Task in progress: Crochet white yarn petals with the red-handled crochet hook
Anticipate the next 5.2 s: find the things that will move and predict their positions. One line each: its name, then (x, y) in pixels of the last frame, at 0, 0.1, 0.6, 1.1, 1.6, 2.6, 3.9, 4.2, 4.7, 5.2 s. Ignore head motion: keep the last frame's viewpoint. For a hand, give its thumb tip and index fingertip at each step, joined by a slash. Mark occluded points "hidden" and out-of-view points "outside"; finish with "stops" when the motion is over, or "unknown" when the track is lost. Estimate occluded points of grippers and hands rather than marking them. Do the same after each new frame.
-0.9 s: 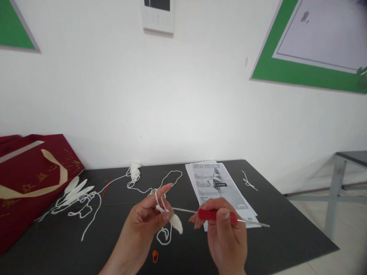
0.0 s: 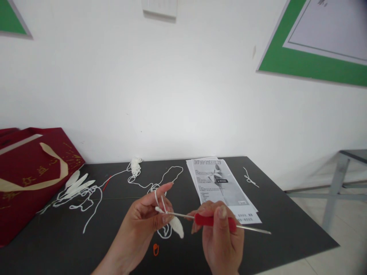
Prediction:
red-handled crochet hook: (214, 222) (214, 221) (214, 222) (215, 223) (218, 222) (218, 225) (196, 211) (196, 213) (177, 247) (197, 223)
white crocheted petal with trailing yarn: (175, 224) (175, 225) (173, 227) (174, 227) (174, 229) (175, 233) (177, 219) (176, 223) (169, 218) (177, 238)
left hand: (172, 211)/(170, 185) (172, 212)/(171, 185) (172, 217)/(172, 189) (173, 216)/(174, 190) (173, 217)/(175, 189) (176, 220)/(180, 190) (176, 217)/(167, 188) (175, 220)/(166, 193) (174, 217)/(162, 190) (178, 237)/(174, 205)
right hand: (219, 207)/(201, 217) (219, 206)/(199, 217) (218, 204)/(198, 219) (219, 205)/(198, 220) (221, 205)/(203, 219) (222, 206)/(203, 220) (197, 203)/(192, 203) (197, 207)/(194, 207) (176, 252)/(170, 243) (201, 217)/(195, 221)

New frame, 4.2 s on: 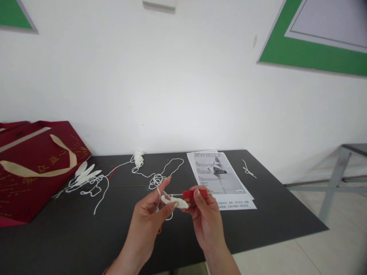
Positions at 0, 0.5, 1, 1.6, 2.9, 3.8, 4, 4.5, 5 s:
red-handled crochet hook: (195, 195) (177, 220) (196, 203) (200, 201) (204, 204) (197, 215) (199, 218) (198, 221) (196, 215)
white crocheted petal with trailing yarn: (177, 202) (171, 199) (178, 214) (179, 230) (178, 231) (178, 220) (182, 226) (182, 229) (187, 234)
left hand: (176, 200)/(168, 178) (175, 197)/(164, 176) (179, 212)/(175, 188) (180, 228)/(179, 196) (178, 226)/(173, 191) (184, 216)/(181, 189) (186, 225)/(189, 193) (184, 223)/(175, 189) (186, 233)/(182, 190)
right hand: (196, 190)/(193, 190) (177, 226)/(172, 215) (199, 198)/(194, 201) (203, 193)/(200, 202) (205, 196)/(202, 202) (183, 219)/(188, 214) (185, 226)/(192, 219) (187, 225)/(193, 220) (196, 211)/(192, 216)

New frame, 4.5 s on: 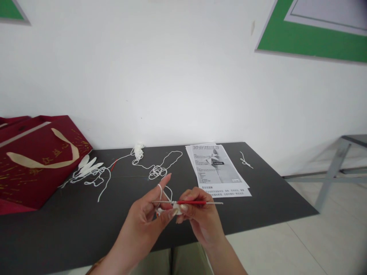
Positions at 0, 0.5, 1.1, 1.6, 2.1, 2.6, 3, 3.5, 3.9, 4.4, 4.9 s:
red-handled crochet hook: (192, 202) (190, 198) (193, 193) (198, 188) (204, 185) (206, 188) (208, 208) (187, 244) (213, 227) (201, 246) (209, 242)
white crocheted petal with trailing yarn: (177, 209) (181, 213) (182, 217) (181, 218) (180, 218) (180, 217) (177, 209) (175, 201) (178, 200) (177, 198) (178, 196)
left hand: (178, 204)/(172, 176) (180, 212)/(178, 177) (179, 216)/(179, 180) (179, 218)/(172, 222) (177, 218)/(181, 201) (177, 218)/(176, 217) (173, 210)/(172, 213) (168, 200)/(164, 174) (174, 199)/(173, 181) (170, 199)/(170, 201) (170, 201)/(173, 188)
right hand: (181, 206)/(188, 202) (190, 194)/(187, 199) (195, 185)/(193, 193) (199, 181)/(198, 186) (203, 181)/(203, 185) (207, 186)/(205, 190) (200, 212)/(198, 216) (182, 243)/(176, 249) (206, 222)/(203, 222) (195, 242)/(192, 236) (205, 237)/(199, 230)

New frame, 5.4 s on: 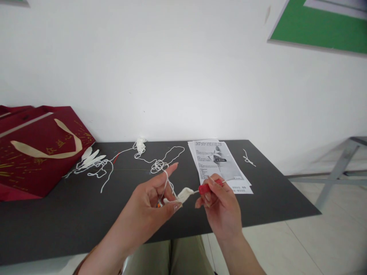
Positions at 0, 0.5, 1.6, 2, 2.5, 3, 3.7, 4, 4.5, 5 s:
red-handled crochet hook: (210, 186) (205, 191) (217, 216) (214, 210) (203, 194) (206, 184) (227, 201) (230, 226) (193, 254) (204, 229)
white crocheted petal with trailing yarn: (183, 196) (183, 201) (184, 215) (187, 213) (188, 212) (192, 220) (187, 215) (186, 211) (184, 205) (182, 193)
left hand: (184, 200)/(184, 186) (186, 204)/(182, 166) (190, 211)/(185, 171) (188, 209)/(181, 168) (186, 210)/(179, 170) (186, 219)/(183, 220) (183, 216)/(185, 214) (182, 213)/(179, 212) (175, 203)/(173, 176) (177, 194)/(169, 171)
right hand: (209, 180)/(212, 188) (205, 185)/(206, 190) (190, 217)/(198, 210) (194, 214)/(201, 207) (202, 190)/(198, 192) (207, 177)/(201, 188) (216, 209)/(208, 208) (212, 234)/(204, 231) (178, 248)/(185, 255) (194, 225)/(187, 219)

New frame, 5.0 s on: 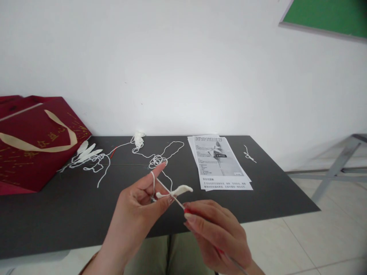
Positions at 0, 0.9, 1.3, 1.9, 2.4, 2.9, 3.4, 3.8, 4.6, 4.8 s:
red-handled crochet hook: (204, 231) (188, 223) (195, 212) (198, 164) (191, 150) (191, 151) (193, 151) (194, 151) (191, 153) (190, 153)
white crocheted petal with trailing yarn: (180, 191) (178, 190) (175, 178) (174, 172) (177, 156) (175, 155) (175, 160) (175, 165) (176, 165) (177, 162)
left hand: (175, 192)/(167, 168) (174, 187)/(168, 164) (172, 180)/(169, 181) (170, 174)/(176, 160) (176, 159)/(177, 149) (174, 155)/(175, 144) (175, 158)/(175, 146) (174, 161)/(177, 148) (174, 161)/(176, 147) (176, 160)/(179, 149)
right hand: (193, 225)/(185, 221) (185, 225)/(176, 217) (187, 207)/(178, 198) (191, 161)/(187, 166) (189, 145)/(184, 150) (190, 146)/(185, 150) (192, 145)/(188, 151) (193, 147)/(189, 151) (190, 148)/(185, 153) (189, 148)/(184, 153)

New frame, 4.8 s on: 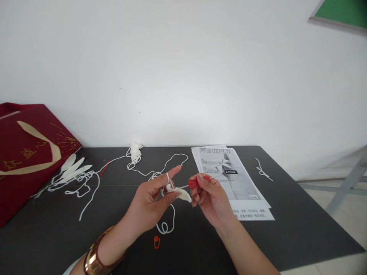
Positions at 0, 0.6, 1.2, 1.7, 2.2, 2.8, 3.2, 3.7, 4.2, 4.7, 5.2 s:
red-handled crochet hook: (199, 182) (201, 181) (197, 180) (191, 183) (195, 182) (193, 182) (191, 187) (193, 184) (193, 182) (192, 182) (195, 186)
white crocheted petal with trailing yarn: (182, 194) (183, 196) (182, 186) (177, 188) (178, 184) (177, 192) (174, 198) (173, 195) (175, 192) (178, 186) (174, 184)
left hand: (181, 192)/(184, 174) (184, 186)/(190, 173) (181, 183)/(173, 161) (175, 186)/(164, 167) (176, 184)/(164, 162) (181, 192)/(185, 173) (178, 192)/(183, 181) (178, 189)/(182, 173) (179, 188)/(180, 170) (177, 186)/(169, 166) (176, 183)/(164, 163)
right hand: (198, 175)/(191, 180) (198, 175)/(193, 180) (196, 173)/(192, 177) (193, 179)/(188, 178) (195, 179)/(190, 178) (192, 177)/(187, 181) (187, 182)/(183, 186) (191, 178)/(187, 183) (193, 176)/(188, 181) (194, 177)/(188, 178) (192, 182)/(185, 182)

